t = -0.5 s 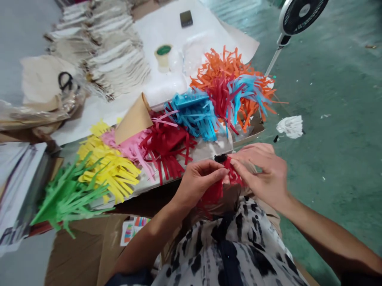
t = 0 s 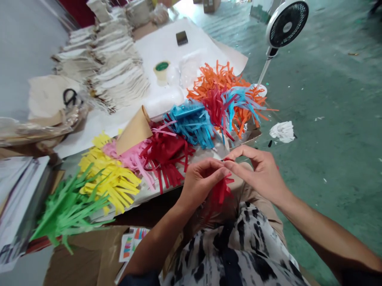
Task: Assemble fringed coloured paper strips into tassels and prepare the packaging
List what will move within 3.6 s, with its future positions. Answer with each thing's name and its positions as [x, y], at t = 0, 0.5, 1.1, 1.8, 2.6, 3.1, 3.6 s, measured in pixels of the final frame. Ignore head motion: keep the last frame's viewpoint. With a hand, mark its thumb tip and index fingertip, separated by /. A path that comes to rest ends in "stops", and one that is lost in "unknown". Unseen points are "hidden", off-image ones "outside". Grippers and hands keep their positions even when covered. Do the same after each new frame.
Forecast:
red fringed paper tassel: [220, 189] [196, 180] [162, 180] [164, 177] [180, 179] [197, 173] hidden
left hand: [231, 170]/[227, 175] [199, 162]/[195, 160] [157, 159]/[161, 160] [173, 164]/[176, 166] [193, 172]/[194, 172] [202, 175]/[203, 186] [147, 172]/[150, 170]
right hand: [227, 161]/[227, 165] [186, 116]/[184, 120] [170, 102]/[171, 102] [172, 153]/[180, 158] [186, 168]/[191, 169] [200, 169]/[202, 169] unknown

